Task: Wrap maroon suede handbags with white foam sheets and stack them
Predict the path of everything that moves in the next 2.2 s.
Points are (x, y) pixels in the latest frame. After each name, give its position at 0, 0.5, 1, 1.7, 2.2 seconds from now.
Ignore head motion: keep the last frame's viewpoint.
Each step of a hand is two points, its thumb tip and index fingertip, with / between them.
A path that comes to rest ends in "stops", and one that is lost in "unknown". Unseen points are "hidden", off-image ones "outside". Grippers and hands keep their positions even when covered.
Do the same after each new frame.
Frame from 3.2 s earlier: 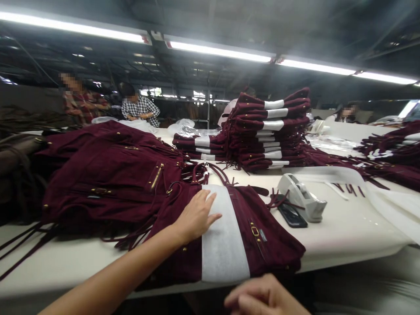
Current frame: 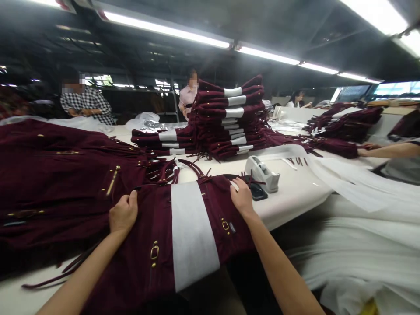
maroon handbag wrapped in white foam: (189, 234) (188, 235) (189, 234) (194, 227) (191, 228)
left hand: (134, 194)/(134, 202) (134, 195)/(133, 201) (134, 196)/(134, 201) (113, 234)/(112, 239) (123, 272)/(112, 279)
right hand: (230, 186)/(230, 180) (220, 181)/(222, 182) (225, 178)/(225, 182) (243, 194)/(245, 187) unknown

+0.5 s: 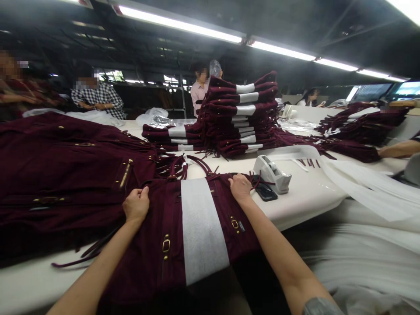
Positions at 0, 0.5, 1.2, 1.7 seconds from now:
maroon handbag wrapped in white foam: (197, 231) (197, 230) (204, 223) (202, 225)
left hand: (146, 189)/(145, 194) (147, 189)/(146, 195) (129, 225)/(127, 229) (138, 262)/(128, 267)
right hand: (230, 179)/(231, 181) (234, 177)/(234, 181) (253, 194)/(255, 187) unknown

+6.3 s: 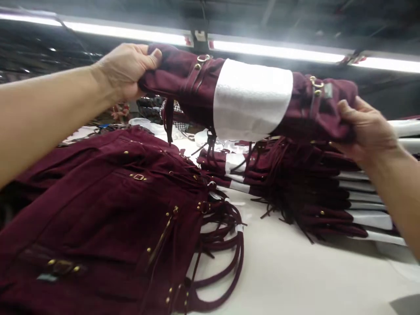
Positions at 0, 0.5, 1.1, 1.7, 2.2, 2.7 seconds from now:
maroon handbag wrapped in white foam: (251, 98) (235, 152) (234, 157) (236, 167) stops
left hand: (166, 54)/(175, 60) (207, 141)/(205, 142) (208, 150)/(204, 149) (203, 188)/(210, 175) outside outside
right hand: (333, 106)/(331, 96) (265, 148)/(268, 147) (265, 160)/(270, 159) (267, 215)/(266, 205) outside outside

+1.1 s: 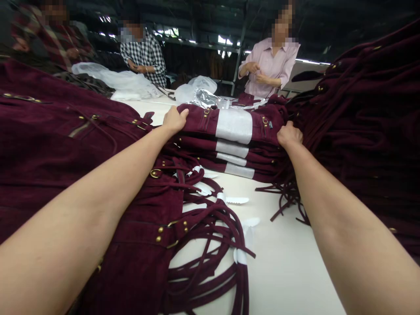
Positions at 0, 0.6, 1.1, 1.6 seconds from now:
maroon handbag wrapped in white foam: (233, 124) (240, 150) stops
left hand: (189, 113)/(183, 110) (171, 195)/(185, 167) unknown
right hand: (282, 128)/(287, 126) (286, 226)/(282, 204) outside outside

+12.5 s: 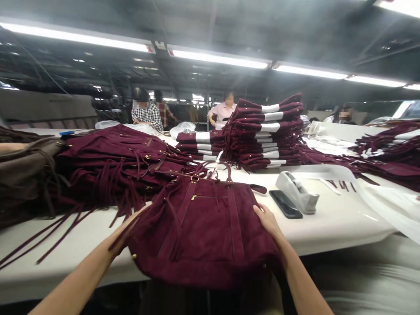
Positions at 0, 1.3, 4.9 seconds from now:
maroon suede handbag: (205, 229) (210, 215) (210, 203)
left hand: (155, 202)/(159, 211) (179, 248)/(180, 230) (186, 213)/(195, 212)
right hand: (253, 205)/(254, 204) (252, 248)/(247, 227) (248, 221)/(246, 213)

